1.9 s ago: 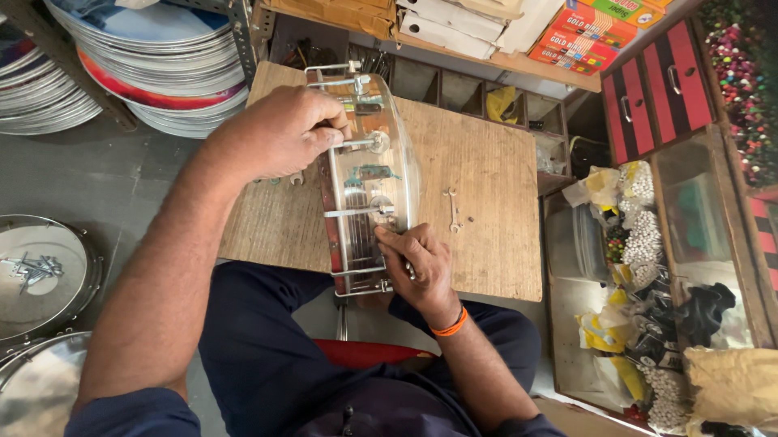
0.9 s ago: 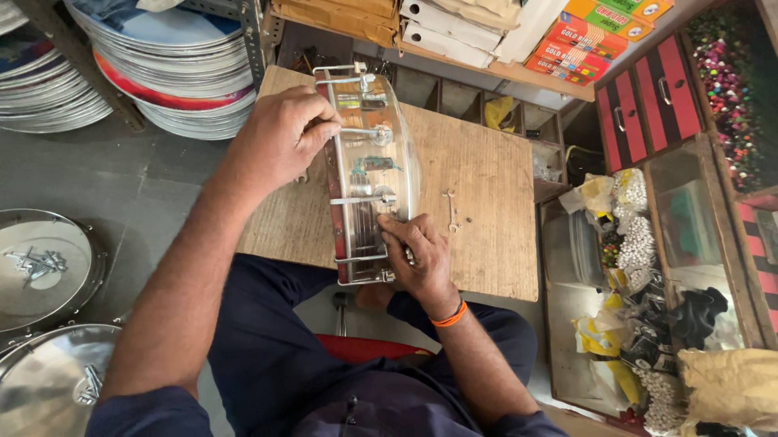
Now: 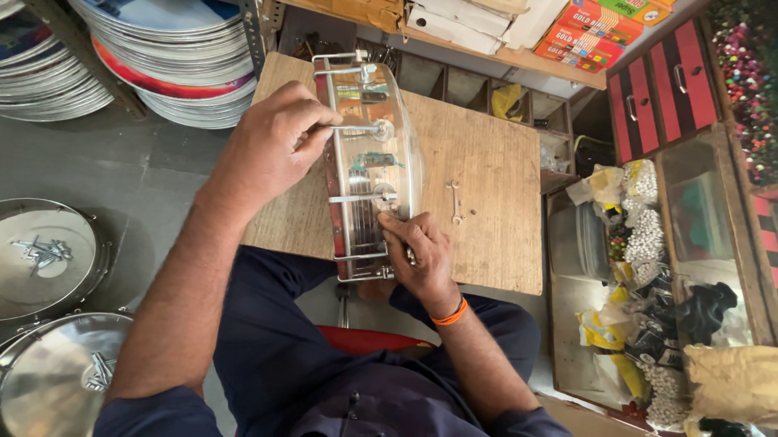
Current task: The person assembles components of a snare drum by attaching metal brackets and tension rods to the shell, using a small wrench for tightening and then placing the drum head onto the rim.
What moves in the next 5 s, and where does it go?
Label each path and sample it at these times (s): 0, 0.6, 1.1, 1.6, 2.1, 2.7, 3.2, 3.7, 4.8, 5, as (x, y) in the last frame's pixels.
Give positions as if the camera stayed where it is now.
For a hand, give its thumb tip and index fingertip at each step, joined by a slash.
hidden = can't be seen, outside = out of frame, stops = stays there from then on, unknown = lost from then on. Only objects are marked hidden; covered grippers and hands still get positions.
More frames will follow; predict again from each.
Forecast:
snare drum with steel shell and red rim: (371, 168) (368, 165) (369, 167) (384, 162) (396, 154) (384, 161) (372, 161) (376, 158) (393, 161) (395, 161)
dark open-ended wrench: (411, 255) (410, 257) (406, 258) (393, 262) (423, 253) (457, 242) (409, 213) (435, 152) (453, 155) (457, 200)
hooked metal tension rod: (355, 127) (351, 125) (349, 131) (366, 128) (378, 129) (383, 120) (379, 118) (388, 122) (402, 124) (399, 121)
left hand: (336, 134)/(336, 124) (323, 125)/(315, 125) (317, 134)/(319, 121) (350, 149)/(339, 124) (361, 153)/(348, 118) (371, 147)/(352, 108) (370, 146)/(345, 103) (376, 154)/(355, 109) (392, 154)/(372, 110) (386, 151)/(369, 111)
right hand: (388, 227)/(385, 216) (385, 230)/(381, 215) (385, 230)/(380, 215) (380, 236)/(375, 215) (413, 251)/(398, 233) (465, 239)/(483, 220) (420, 226)/(416, 230) (446, 138)/(437, 139) (454, 138)/(448, 132) (481, 192)/(481, 194)

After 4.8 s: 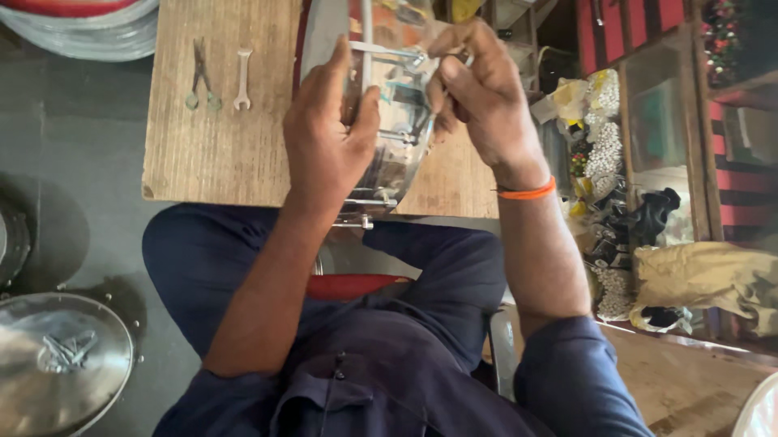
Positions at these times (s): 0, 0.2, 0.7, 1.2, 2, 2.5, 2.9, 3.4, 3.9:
snare drum with steel shell and red rim: (379, 100) (379, 99) (380, 94) (385, 97) (392, 95) (397, 101) (387, 102) (395, 106) (395, 112)
dark open-ended wrench: (447, 83) (467, 138) (408, 166) (479, 122) (454, 91) (431, 172) (419, 166) (540, 111) (511, 93)
hooked metal tension rod: (384, 51) (377, 47) (380, 37) (381, 41) (397, 36) (399, 49) (387, 52) (388, 92) (384, 96)
left hand: (376, 92)/(346, 38) (365, 88)/(338, 38) (368, 83)/(339, 32) (369, 80)/(343, 28) (381, 79)/(358, 23) (381, 88)/(362, 36) (372, 91)/(354, 40) (365, 125)/(352, 75) (364, 133)/(346, 79)
right hand: (447, 61)/(439, 54) (494, 125)/(493, 126) (392, 219)/(381, 207) (514, 119)/(494, 124) (480, 52)/(458, 76) (416, 214)/(429, 207) (406, 199)/(414, 198) (640, 84)/(595, 93) (565, 89)/(538, 83)

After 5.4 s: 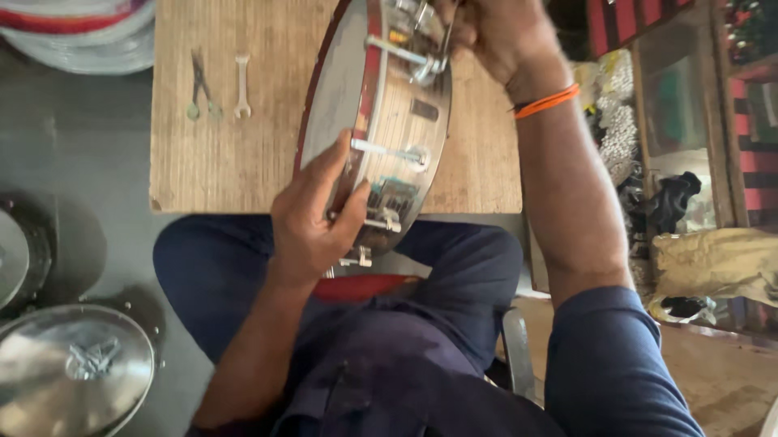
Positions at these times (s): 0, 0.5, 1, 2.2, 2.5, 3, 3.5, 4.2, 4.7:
snare drum with steel shell and red rim: (377, 121) (376, 125) (381, 119) (377, 115) (380, 116) (379, 106) (379, 103) (369, 120) (378, 108)
dark open-ended wrench: (447, 30) (440, 72) (453, 20) (451, 57) (452, 27) (485, 44) (428, 2) (473, 6) outside
hooked metal tension rod: (384, 151) (382, 147) (379, 142) (384, 140) (389, 141) (384, 128) (384, 112) (357, 114) (367, 105)
left hand: (361, 182)/(343, 132) (360, 178)/(342, 129) (359, 175)/(340, 131) (363, 173)/(345, 125) (365, 176)/(348, 128) (364, 162)/(343, 113) (364, 155)/(340, 104) (341, 154)/(313, 103) (349, 146)/(323, 95)
right hand: outside (442, 99)/(444, 91) outside/(471, 6) (482, 62)/(474, 48) outside (499, 29)/(496, 22) outside outside outside

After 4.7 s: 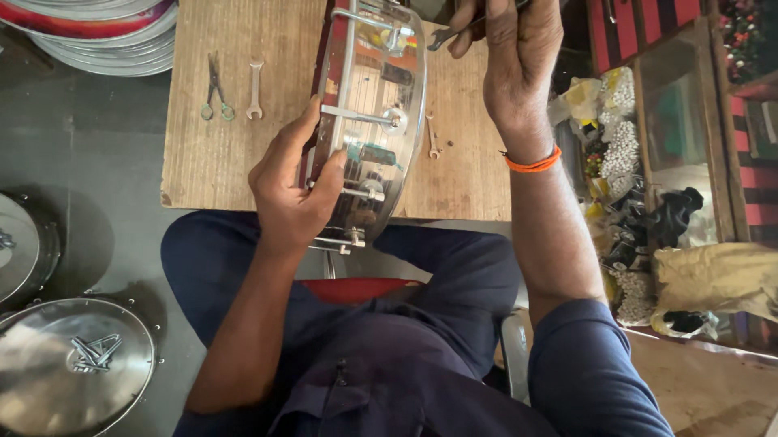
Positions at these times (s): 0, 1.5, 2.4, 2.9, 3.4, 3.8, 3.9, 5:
snare drum with steel shell and red rim: (367, 119) (371, 100) (369, 117) (382, 118) (385, 122) (383, 116) (378, 113) (367, 91)
dark open-ended wrench: (468, 24) (480, 5) (444, 108) (427, 155) (413, 179) (415, 173) (413, 173) (406, 172)
hooked metal tension rod: (356, 115) (369, 113) (363, 107) (364, 101) (358, 110) (357, 103) (354, 96) (335, 88)
left hand: (337, 153)/(314, 103) (348, 155)/(324, 103) (342, 149)/(322, 97) (345, 130)/(327, 88) (352, 113)/(325, 93) (338, 122)/(323, 84) (334, 119)/(320, 81) (327, 110)/(299, 73)

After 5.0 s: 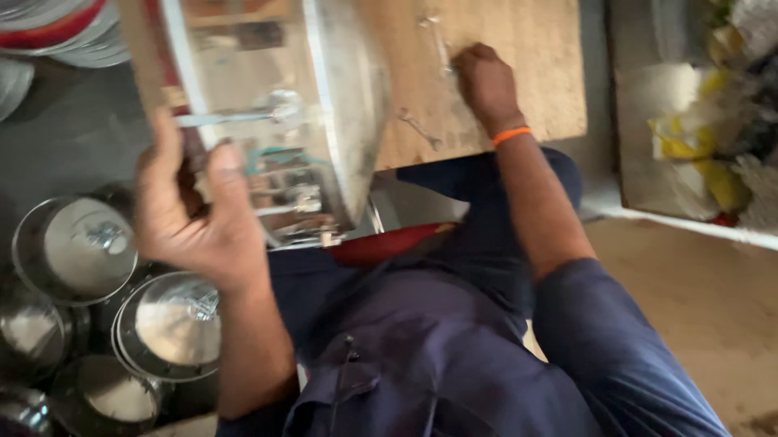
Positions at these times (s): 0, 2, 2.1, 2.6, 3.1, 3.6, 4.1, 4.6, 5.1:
snare drum with steel shell and red rim: (267, 109) (275, 142) (278, 142) (271, 141) (275, 139) (275, 140) (272, 139) (270, 120) (266, 111)
hooked metal tension rod: (225, 118) (259, 91) (258, 87) (254, 89) (261, 114) (264, 116) (248, 130) (245, 121) (240, 114)
small metal nut: hidden hidden hidden hidden (286, 108) (289, 113) (307, 117) (310, 105) (346, 68)
left hand: (222, 146)/(171, 117) (234, 104)/(234, 72) (234, 103)/(234, 73) (234, 103)/(232, 77) (240, 125)/(234, 102) (253, 128)/(243, 113) (250, 134)/(193, 124) (240, 140)/(195, 135) (228, 129)/(191, 131)
right hand: (465, 70)/(457, 63) (310, 93)/(308, 73) (308, 88)/(314, 62) (297, 93)/(279, 70) (300, 114)/(289, 93) (310, 114)/(291, 98) (324, 118)/(307, 103) (326, 108)/(312, 88) (359, 70)/(356, 64)

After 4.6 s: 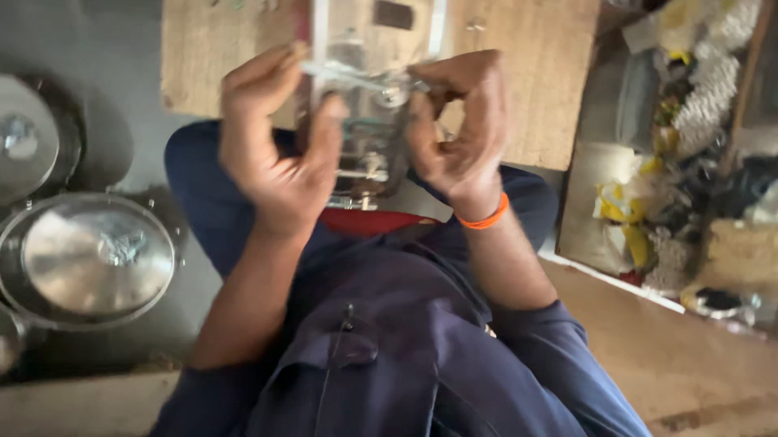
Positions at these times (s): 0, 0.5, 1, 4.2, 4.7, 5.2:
snare drum with steel shell and red rim: (371, 85) (372, 75) (370, 92) hidden hidden (321, 35)
hooked metal tension rod: (350, 76) (344, 66) (350, 49) hidden hidden hidden
small metal nut: (419, 86) (468, 63) (461, 73) hidden hidden hidden
left hand: (331, 94)/(295, 72) (320, 76)/(290, 65) (326, 58)/(303, 48) unknown
right hand: (423, 92)/(426, 69) (476, 69)/(474, 61) (452, 78)/(469, 63) (454, 104)/(463, 101) unknown

